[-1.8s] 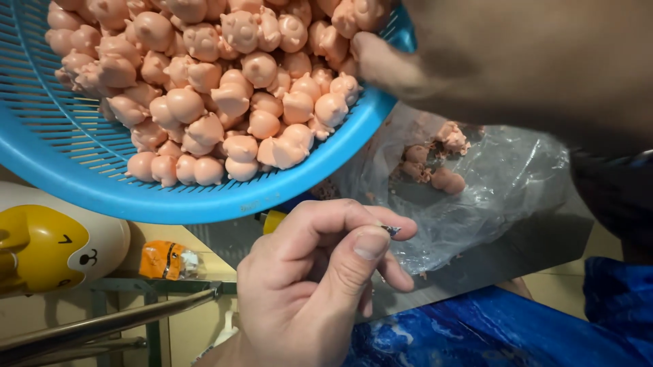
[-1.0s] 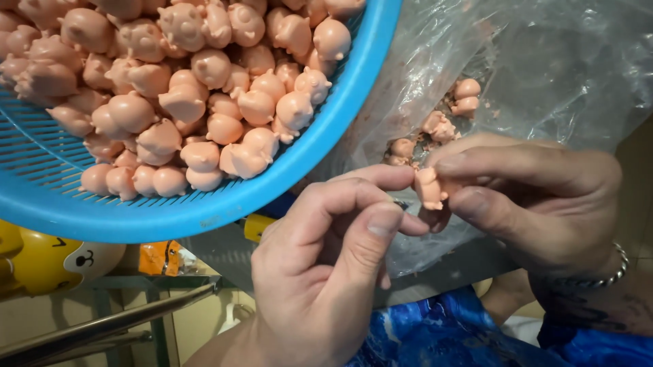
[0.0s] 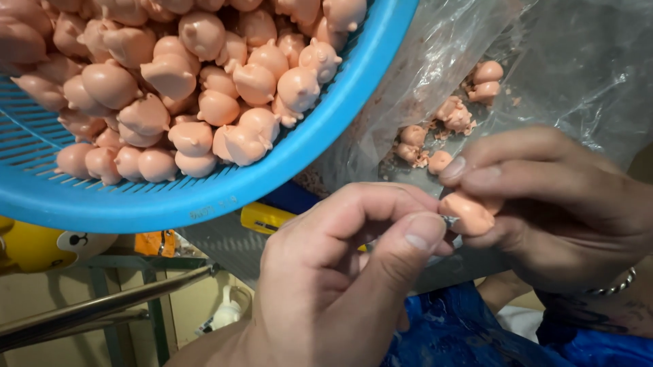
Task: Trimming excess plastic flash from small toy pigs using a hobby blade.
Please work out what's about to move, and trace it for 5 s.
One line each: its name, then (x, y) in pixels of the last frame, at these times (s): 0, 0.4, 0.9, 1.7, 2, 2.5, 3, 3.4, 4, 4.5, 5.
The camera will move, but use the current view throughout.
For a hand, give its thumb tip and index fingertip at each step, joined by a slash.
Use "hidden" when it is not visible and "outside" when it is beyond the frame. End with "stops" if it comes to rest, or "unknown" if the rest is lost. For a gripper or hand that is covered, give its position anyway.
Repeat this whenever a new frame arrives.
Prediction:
silver hobby knife: (447, 220) (448, 228) (459, 229) (461, 230) (463, 234) (471, 244) (455, 234) (456, 230) (460, 239) (458, 221) (472, 228)
small pink toy pig: (468, 212) (466, 220) (467, 219) (469, 221) (470, 221) (472, 220) (483, 211) (481, 218) (479, 220) (479, 199) (483, 196)
left hand: (425, 237)/(437, 227) (430, 238)/(432, 244) (442, 239)/(439, 239) (444, 238)/(440, 239) (446, 242)/(445, 243) (451, 252)/(457, 246) (433, 246)/(438, 239) (435, 243)/(436, 238) (439, 249)/(440, 252) (434, 231)/(442, 233) (447, 237)/(454, 231)
right hand: (476, 236)/(474, 182) (462, 234)/(480, 199) (463, 237)/(476, 199) (466, 243)/(473, 202) (466, 244)/(473, 202) (473, 239)/(471, 196) (507, 225)/(499, 216) (486, 244)/(476, 192) (483, 242)/(481, 191) (483, 239)/(478, 164) (504, 210)/(455, 152)

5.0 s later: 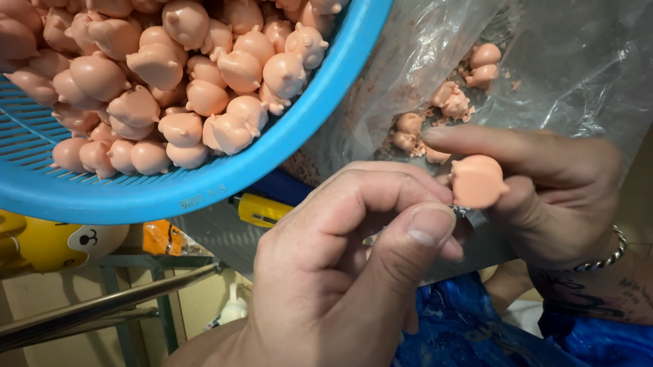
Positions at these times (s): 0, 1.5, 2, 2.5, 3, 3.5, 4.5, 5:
silver hobby knife: (459, 211) (462, 213) (467, 219) (471, 217) (474, 225) (475, 233) (458, 217) (465, 213)
small pink toy pig: (477, 181) (480, 195) (481, 192) (483, 193) (481, 198) (480, 206) (474, 202) (473, 199)
left hand: (432, 221)/(441, 215) (439, 228)/(438, 224) (440, 227)/(439, 223) (452, 229)/(448, 228) (456, 232)/(455, 237) (455, 240)/(455, 249) (435, 228)/(440, 226) (447, 227)/(445, 223)
right hand: (499, 195)/(450, 137) (488, 217)/(467, 166) (501, 219)/(460, 167) (508, 223)/(457, 171) (504, 218)/(451, 182) (501, 216)/(451, 201) (498, 200)/(446, 192) (501, 192)/(450, 186)

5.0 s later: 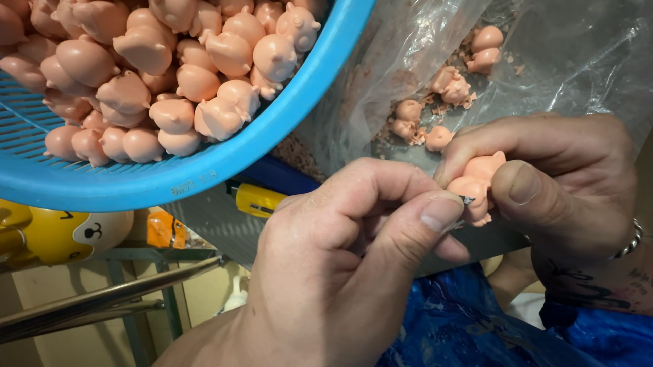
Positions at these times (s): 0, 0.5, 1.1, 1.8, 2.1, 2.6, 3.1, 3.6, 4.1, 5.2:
silver hobby knife: (465, 201) (469, 211) (459, 204) (458, 202) (460, 207) (453, 212) (452, 207) (462, 217) (443, 216) (454, 200)
small pink toy pig: (475, 189) (472, 193) (468, 193) (467, 195) (466, 195) (464, 191) (471, 185) (467, 184) (482, 191) (477, 167)
left hand: (446, 216)/(444, 212) (450, 223)/(446, 224) (440, 216)/(441, 212) (439, 215)/(438, 212) (441, 217)/(445, 215) (434, 222)/(440, 218) (429, 222)/(436, 216) (439, 230)/(447, 227) (424, 228)/(436, 219) (430, 217)/(429, 207)
right hand: (505, 180)/(452, 176) (492, 181)/(450, 185) (486, 175)/(450, 178) (487, 178)/(451, 179) (485, 176)/(452, 177) (490, 169)/(448, 169) (499, 174)/(454, 158) (494, 166)/(446, 162) (521, 196)/(485, 172) (480, 222)/(493, 151)

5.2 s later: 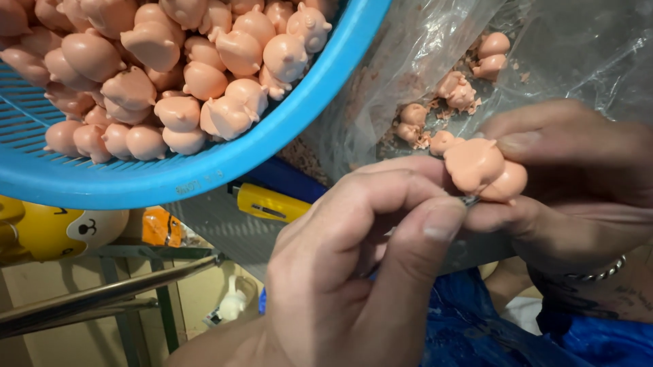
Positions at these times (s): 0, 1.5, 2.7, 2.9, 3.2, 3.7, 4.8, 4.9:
silver hobby knife: (468, 201) (264, 224) (255, 224) (256, 220) (254, 215) (257, 217) (253, 223) (286, 215)
small pink toy pig: (485, 169) (487, 184) (484, 197) (481, 198) (477, 197) (479, 195) (473, 198) (464, 191)
left hand: (444, 218)/(443, 208) (476, 226)/(478, 219) (472, 220)/(479, 220) (471, 223)/(481, 214) (469, 230)/(481, 213) (476, 226)/(484, 211) (469, 211)/(471, 189) (452, 210)/(454, 189)
right hand: (486, 224)/(502, 153) (472, 218)/(457, 148) (478, 241)/(488, 168) (475, 243)/(484, 169) (476, 236)/(477, 167) (475, 242)/(480, 164) (467, 249)/(459, 167) (454, 244)/(452, 156)

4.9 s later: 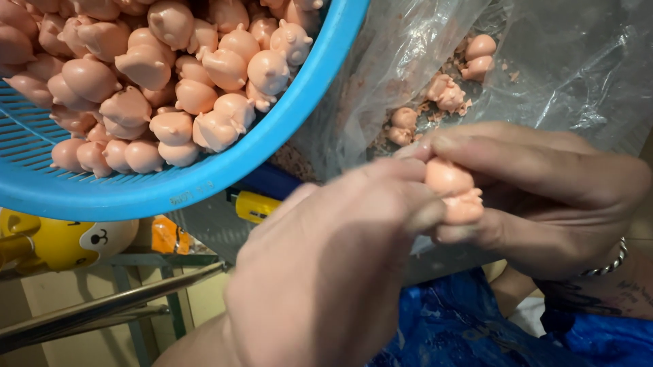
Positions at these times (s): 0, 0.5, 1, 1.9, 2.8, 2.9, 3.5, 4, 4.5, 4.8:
silver hobby knife: (271, 219) (423, 178) (426, 175) (437, 180) (440, 181) hidden hidden hidden (436, 177) (381, 208)
small pink toy pig: (454, 191) (440, 179) (440, 179) (450, 181) (445, 181) (446, 180) (450, 181) (448, 182) (452, 179) (474, 95)
left hand: (435, 211)/(435, 190) (405, 217)/(403, 197) (403, 211)/(401, 191) (396, 204)/(397, 184) (392, 201)/(396, 185) (392, 202)/(396, 186) (393, 204)/(397, 188) (377, 205)/(384, 191) (374, 204)/(382, 189) (354, 214)/(364, 201)
right hand: (446, 244)/(440, 156) (438, 218)/(424, 138) (435, 220)/(421, 140) (441, 221)/(426, 145) (443, 216)/(427, 145) (443, 220)/(430, 144) (447, 216)/(430, 143) (446, 226)/(430, 147) (449, 217)/(435, 142) (460, 151)/(459, 122)

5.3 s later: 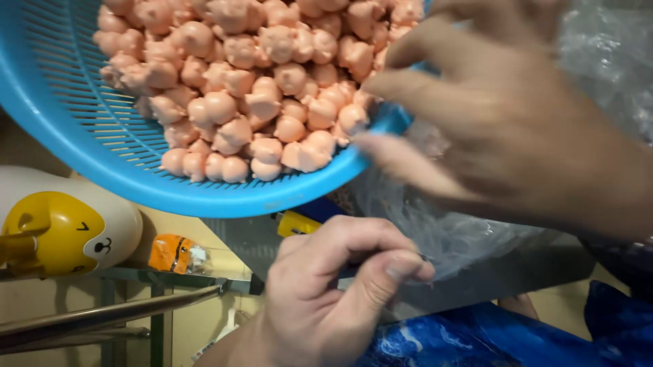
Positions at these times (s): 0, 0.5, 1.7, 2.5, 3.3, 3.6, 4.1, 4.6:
silver hobby knife: (421, 257) (417, 231) (436, 190) (436, 190) (434, 188) (434, 189) (439, 196) (435, 189)
small pink toy pig: hidden (450, 125) (464, 184) (460, 192) stops
left hand: (407, 261)/(407, 251) (402, 235)/(400, 222) (419, 198)/(424, 196) (422, 195)/(423, 199) (421, 195)/(421, 198) (422, 195)/(422, 199) (428, 201)/(431, 198) (422, 197)/(423, 194)
right hand: (369, 144)/(377, 94) (487, 124)/(465, 84) (461, 201)/(469, 170) (455, 204)/(463, 178) (455, 207)/(459, 177) (453, 206)/(461, 177) (452, 214)/(457, 181) (453, 204)/(454, 178)

